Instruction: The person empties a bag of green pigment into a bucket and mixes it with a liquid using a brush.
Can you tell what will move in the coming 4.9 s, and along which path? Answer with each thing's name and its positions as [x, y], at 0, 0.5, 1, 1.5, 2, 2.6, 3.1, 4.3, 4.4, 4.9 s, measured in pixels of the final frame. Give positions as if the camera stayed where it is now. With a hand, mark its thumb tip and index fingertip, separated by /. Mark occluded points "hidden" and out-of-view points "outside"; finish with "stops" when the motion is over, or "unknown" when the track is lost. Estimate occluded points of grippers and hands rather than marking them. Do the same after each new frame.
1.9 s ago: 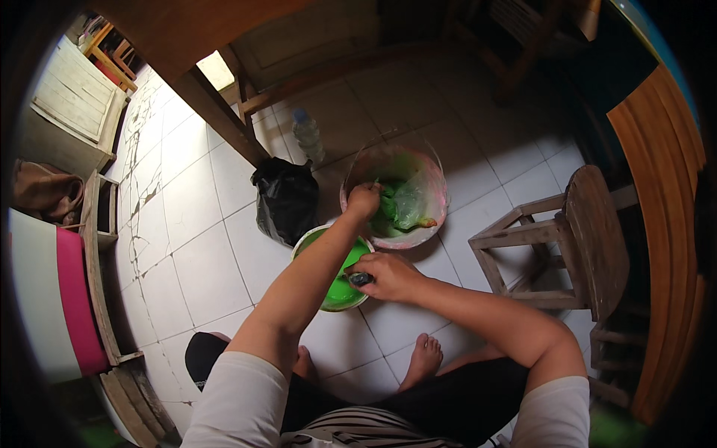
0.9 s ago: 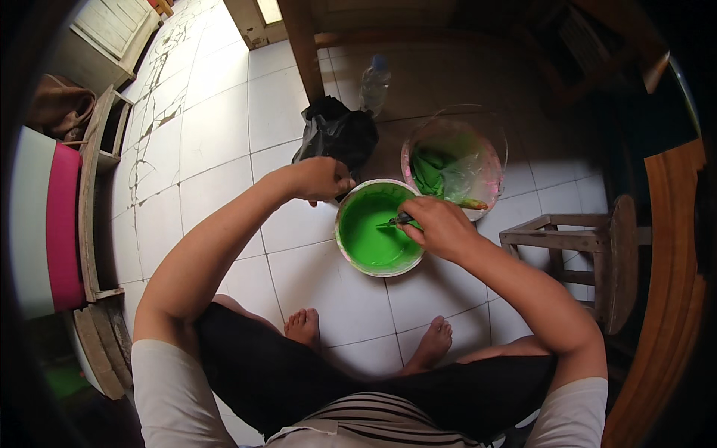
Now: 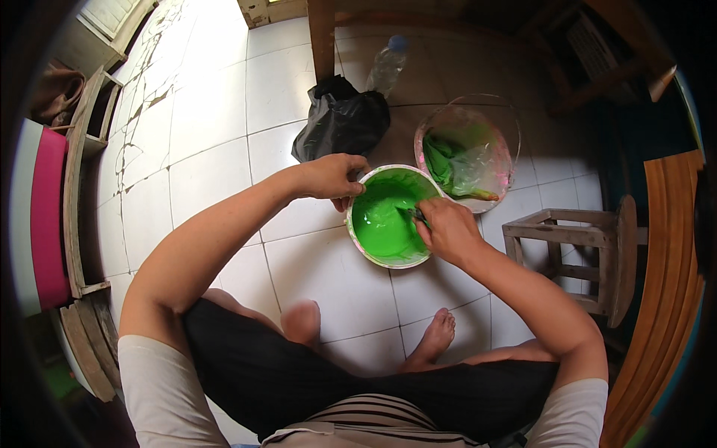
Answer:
white bucket of green paint: [393, 217] [395, 217] [395, 216] [394, 217] [395, 218] [395, 218] [396, 217] [396, 226] [397, 223] [404, 229]
dark-handled mixing brush: [414, 214] [407, 231] [393, 229] [406, 204] [394, 229] [395, 222] [399, 205] [407, 219] [405, 213] [402, 233]
left hand: [360, 189]/[366, 181] [360, 189]/[366, 181] [362, 189]/[367, 181] [361, 189]/[366, 181] [366, 190]/[368, 182] [366, 190]/[368, 182] [365, 190]/[367, 183] [362, 208]/[361, 188] [361, 205]/[359, 188] [360, 210]/[357, 194]
right hand: [419, 224]/[423, 214] [412, 237]/[419, 231] [398, 235]/[400, 224] [414, 215]/[416, 204] [398, 235]/[403, 225] [400, 229]/[405, 221] [402, 214]/[403, 201] [409, 235]/[411, 222] [412, 224]/[412, 211] [408, 243]/[410, 238]

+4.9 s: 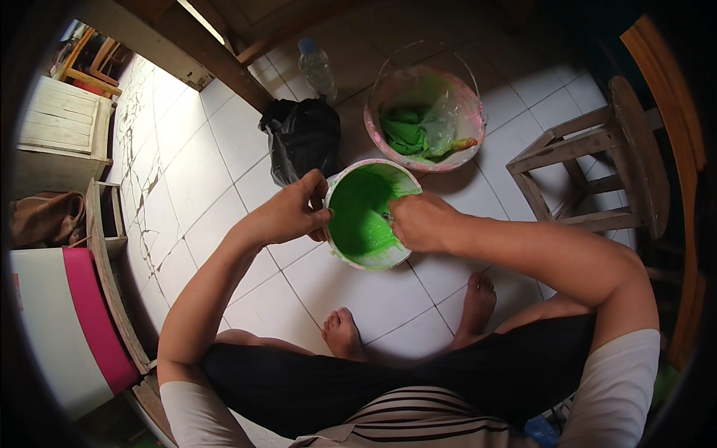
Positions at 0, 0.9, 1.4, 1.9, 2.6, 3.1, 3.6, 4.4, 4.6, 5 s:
dark-handled mixing brush: [391, 216] [395, 212] [377, 197] [389, 227] [393, 216] [393, 196] [386, 224] [395, 194] [389, 220] [377, 220]
left hand: [330, 213]/[323, 199] [335, 215]/[325, 204] [337, 215]/[326, 204] [339, 212]/[325, 200] [343, 212]/[329, 194] [335, 212]/[323, 201] [337, 210]/[326, 199] [334, 211]/[325, 197] [335, 213]/[326, 200] [345, 211]/[333, 195]
right hand: [400, 224]/[402, 218] [403, 219]/[407, 212] [384, 205]/[386, 196] [399, 230]/[403, 225] [406, 217]/[406, 213] [406, 206]/[405, 201] [388, 229]/[392, 221] [409, 204]/[408, 198] [400, 225]/[408, 219] [381, 223]/[385, 217]

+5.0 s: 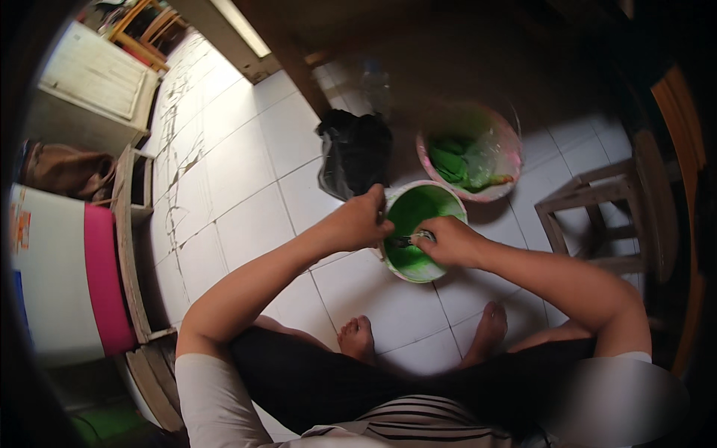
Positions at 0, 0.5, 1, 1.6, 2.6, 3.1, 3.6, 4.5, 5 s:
white bucket of green paint: [420, 232] [411, 236] [418, 224] [396, 232] [405, 232] [410, 229] stops
dark-handled mixing brush: [412, 239] hidden hidden hidden [425, 221] [404, 239] [406, 244] [418, 202] [419, 242]
left hand: [387, 225]/[378, 209] [396, 222]/[386, 194] [414, 212]/[398, 200] [382, 222]/[372, 201] [372, 224]/[363, 211] [376, 225]/[365, 212] stops
right hand: [416, 242]/[419, 237] [445, 218]/[446, 213] [434, 219]/[435, 211] [435, 220]/[441, 216] [429, 230]/[434, 223] [404, 242]/[411, 240] [408, 250]/[410, 241] [434, 219]/[430, 212] [425, 247]/[433, 243]

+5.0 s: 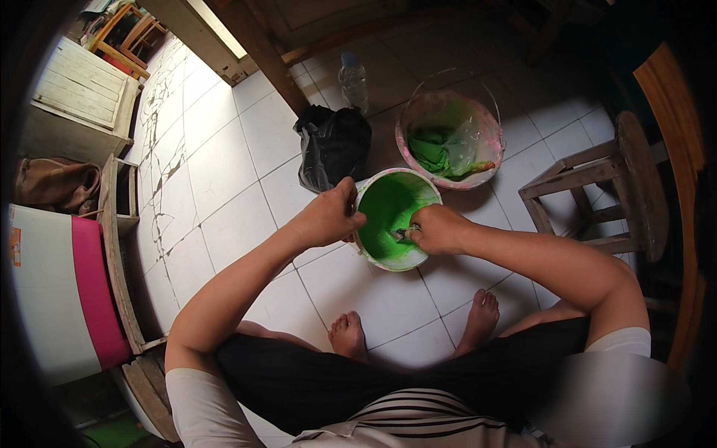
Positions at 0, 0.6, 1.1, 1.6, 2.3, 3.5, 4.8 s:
dark-handled mixing brush: [406, 232] [396, 204] [403, 224] [389, 201] [397, 234] [406, 203] [388, 223]
left hand: [363, 218]/[351, 202] [358, 215]/[350, 203] [346, 210]/[338, 196] [350, 213]/[343, 198] [357, 215]/[345, 204] [358, 213]/[348, 202] [362, 221]/[350, 208]
right hand: [411, 236]/[419, 232] [401, 209]/[403, 204] [410, 230]/[418, 225] [391, 208]/[395, 202] [398, 239]/[407, 236] [421, 213]/[418, 208] [398, 219]/[401, 229]

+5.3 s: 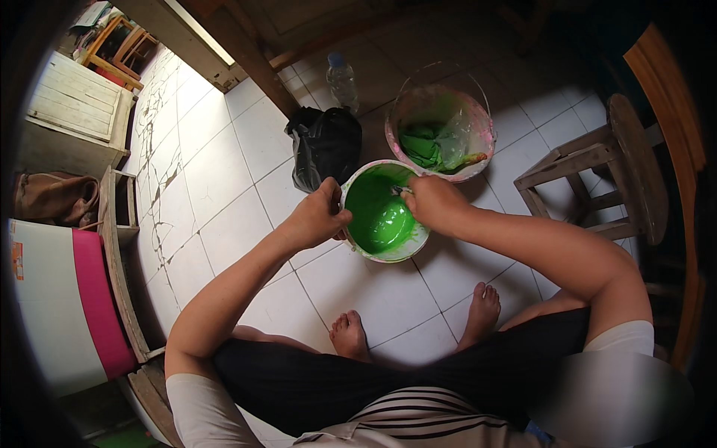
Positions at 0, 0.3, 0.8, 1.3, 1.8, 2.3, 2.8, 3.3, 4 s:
dark-handled mixing brush: [401, 190] [387, 221] [404, 202] [400, 189] [399, 229] [383, 211] [398, 232] [401, 201] [407, 225]
right hand: [405, 199]/[414, 198] [395, 226]/[396, 221] [417, 207]/[415, 204] [416, 198]/[412, 195] [404, 230]/[415, 226] [394, 206]/[398, 212] [407, 233]/[411, 222] [413, 204]/[410, 199] [414, 224]/[417, 221]

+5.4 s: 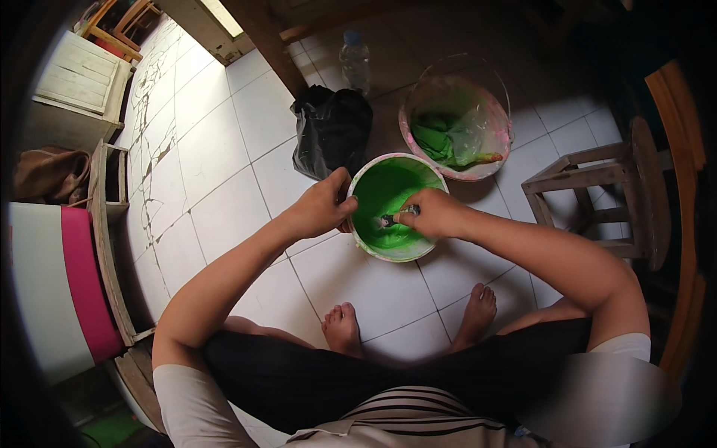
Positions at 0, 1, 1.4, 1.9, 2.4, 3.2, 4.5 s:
dark-handled mixing brush: [394, 218] [395, 186] [394, 174] stops
clear plastic bag of green pigment: [446, 138] [446, 138] [446, 138] [448, 142] [445, 142] [447, 144] [473, 243]
left hand: [355, 199]/[347, 193] [346, 200]/[340, 199] [349, 198]/[336, 200] [349, 190]/[328, 193] [354, 186]/[332, 188] [346, 166]/[326, 169] [461, 217]/[468, 210]
right hand: [402, 220]/[407, 216] [402, 188]/[404, 173] [410, 152]/[414, 144] [431, 127]/[432, 119] [434, 134]/[435, 124] [449, 128]/[447, 122] [432, 198]/[438, 198]

